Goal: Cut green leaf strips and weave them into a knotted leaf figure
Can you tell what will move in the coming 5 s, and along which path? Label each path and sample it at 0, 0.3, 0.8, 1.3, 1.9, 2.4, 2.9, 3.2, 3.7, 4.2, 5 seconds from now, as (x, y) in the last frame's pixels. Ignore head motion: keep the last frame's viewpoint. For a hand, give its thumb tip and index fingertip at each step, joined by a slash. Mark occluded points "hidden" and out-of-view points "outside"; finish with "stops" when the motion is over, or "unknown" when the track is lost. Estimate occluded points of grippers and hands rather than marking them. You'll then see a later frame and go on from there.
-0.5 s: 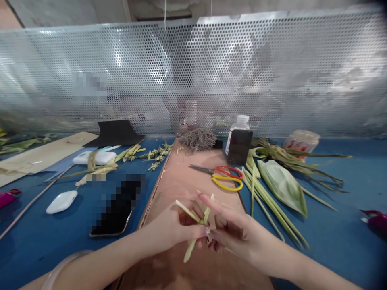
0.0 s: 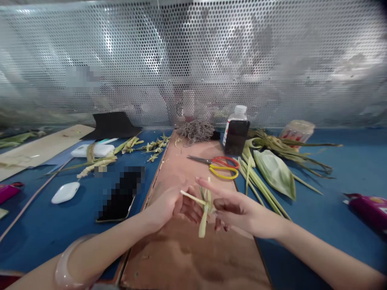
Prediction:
pale green woven leaf figure: (207, 206) (210, 211) (223, 201) (216, 208) (213, 206) (215, 203) (209, 198) (208, 203) (208, 202) (207, 202) (210, 200)
left hand: (190, 178)/(200, 205) (202, 197)/(205, 223) (208, 204)/(202, 200) (216, 218)/(215, 207) (209, 211)/(211, 198) (213, 224)/(218, 220) (209, 209)/(203, 208) (206, 210)/(205, 215) (210, 208)/(209, 211) (208, 215)/(209, 213) (209, 206)/(205, 206)
right hand: (215, 216)/(200, 181) (215, 222)/(198, 185) (235, 209)/(212, 173) (226, 220)/(204, 185) (212, 214)/(201, 184) (214, 207)/(204, 178) (211, 201)/(204, 175) (211, 206)/(203, 179) (211, 201)/(203, 177) (213, 205)/(206, 178) (211, 210)/(210, 176)

